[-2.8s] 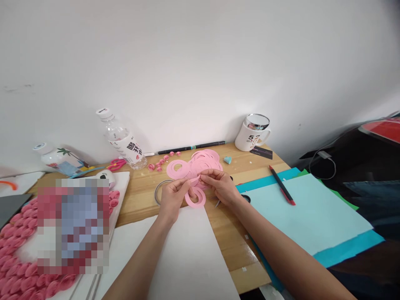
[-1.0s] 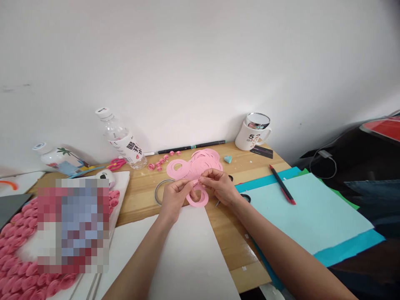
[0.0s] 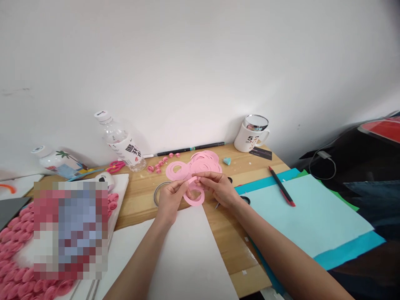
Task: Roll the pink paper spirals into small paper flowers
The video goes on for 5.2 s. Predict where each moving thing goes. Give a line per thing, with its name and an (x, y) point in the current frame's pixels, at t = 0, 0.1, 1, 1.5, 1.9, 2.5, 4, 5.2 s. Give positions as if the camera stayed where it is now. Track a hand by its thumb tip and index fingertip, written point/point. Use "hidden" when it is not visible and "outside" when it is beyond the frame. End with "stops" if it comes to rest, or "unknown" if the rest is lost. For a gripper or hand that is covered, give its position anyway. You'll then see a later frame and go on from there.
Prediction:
left hand: (190, 183)/(190, 193) (190, 182)/(190, 193) (197, 186)/(196, 193) (193, 185)/(193, 193) (191, 184)/(192, 192) (191, 183)/(192, 189) (196, 186)/(198, 186) (196, 187)/(198, 187)
right hand: (202, 179)/(197, 175) (202, 179)/(197, 175) (200, 183)/(201, 181) (201, 182)/(201, 181) (201, 181)/(198, 176) (201, 180)/(197, 174) (199, 184)/(201, 181) (199, 187)/(203, 183)

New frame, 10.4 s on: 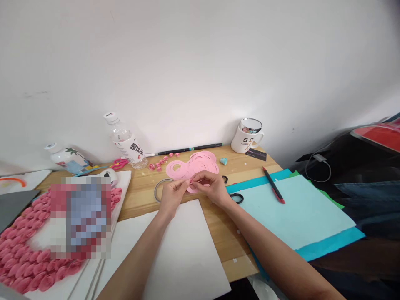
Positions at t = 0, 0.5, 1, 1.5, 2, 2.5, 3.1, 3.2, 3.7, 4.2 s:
left hand: (192, 181)/(195, 183) (193, 181)/(196, 183) (194, 184)/(193, 182) (186, 178)/(185, 176) (193, 182)/(192, 180) (195, 184)/(192, 180) (192, 188)/(193, 187) stops
right hand: (193, 184)/(193, 183) (191, 187)/(196, 184) (191, 188)/(195, 185) (191, 185)/(193, 179) (196, 179)/(199, 172) (195, 179)/(197, 174) (194, 185)/(192, 186) (195, 186)/(191, 186) (196, 186)/(192, 187) (195, 187)/(190, 184)

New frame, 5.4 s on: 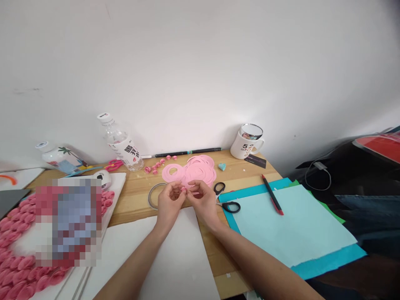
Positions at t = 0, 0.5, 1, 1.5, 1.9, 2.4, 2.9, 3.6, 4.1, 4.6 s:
pink paper spiral being rolled into a flower: (184, 190) (186, 189) (186, 189) (187, 188) (183, 186) (163, 179) (167, 183) (167, 182) (159, 178) (159, 177)
thin roll of white tape: (159, 196) (159, 196) (159, 196) (159, 196) (159, 196) (164, 197) (167, 198) (171, 196) (165, 192) (165, 192)
black-handled scissors: (222, 201) (222, 201) (222, 201) (222, 201) (222, 201) (222, 201) (222, 201) (222, 201) (215, 202) (211, 196)
left hand: (187, 190)/(184, 186) (185, 191)/(186, 190) (188, 191)/(188, 189) (187, 190)/(187, 186) (179, 189)/(183, 183) (163, 184)/(165, 177) (165, 188)/(170, 182) (167, 186)/(170, 179) (161, 180)/(163, 174) (161, 180)/(162, 173)
right hand: (188, 190)/(189, 186) (187, 193)/(188, 188) (188, 190)/(190, 187) (188, 191)/(189, 188) (188, 191)/(187, 186) (179, 204)/(170, 192) (177, 205)/(173, 189) (176, 203)/(174, 189) (228, 199)/(214, 194) (225, 195)/(208, 189)

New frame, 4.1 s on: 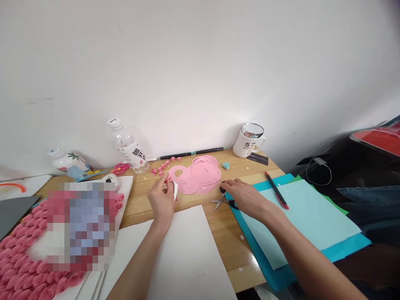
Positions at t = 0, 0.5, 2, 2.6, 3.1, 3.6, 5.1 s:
pink paper spiral being rolled into a flower: (168, 178) (168, 176) (171, 178) (172, 178) (173, 178) (183, 184) (188, 183)
thin roll of white tape: (174, 191) (173, 191) (176, 192) (176, 194) (177, 192) (178, 200) (173, 200)
black-handled scissors: (224, 198) (220, 193) (195, 194) (197, 195) (212, 179) hidden (227, 196)
left hand: (170, 180)/(171, 174) (170, 179)/(170, 173) (174, 179)/(174, 175) (174, 180)/(174, 175) (174, 183)/(176, 176) (181, 189)/(187, 183) (190, 185)/(191, 184)
right hand: (236, 196)/(221, 191) (233, 191)/(215, 186) (190, 208)/(192, 198) (193, 211)/(195, 200) (209, 192)/(208, 186) unknown

